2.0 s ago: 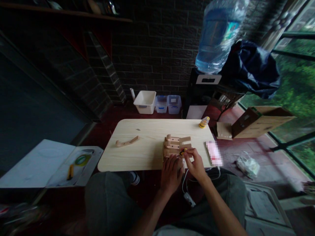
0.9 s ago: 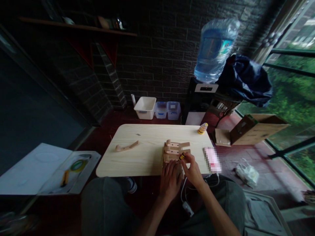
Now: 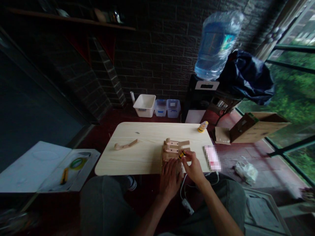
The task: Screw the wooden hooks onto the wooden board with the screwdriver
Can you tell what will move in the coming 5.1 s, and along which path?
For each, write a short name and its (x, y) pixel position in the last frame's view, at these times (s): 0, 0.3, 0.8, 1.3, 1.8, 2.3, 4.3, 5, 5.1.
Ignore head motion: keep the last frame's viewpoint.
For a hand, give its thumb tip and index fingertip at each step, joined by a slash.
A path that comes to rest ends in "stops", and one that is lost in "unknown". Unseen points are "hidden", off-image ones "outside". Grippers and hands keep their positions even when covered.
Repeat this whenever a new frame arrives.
left hand: (180, 173)/(179, 161) (181, 173)/(180, 161) (181, 173)/(181, 161) (180, 173)/(180, 161) (180, 173)/(180, 161) (178, 173)/(179, 162) (176, 164)/(179, 158) stops
right hand: (183, 159)/(184, 152) (184, 159)/(184, 153) (183, 158)/(184, 153) (182, 158)/(183, 153) (182, 158)/(181, 152) (181, 158)/(179, 154) (180, 156)/(178, 151) stops

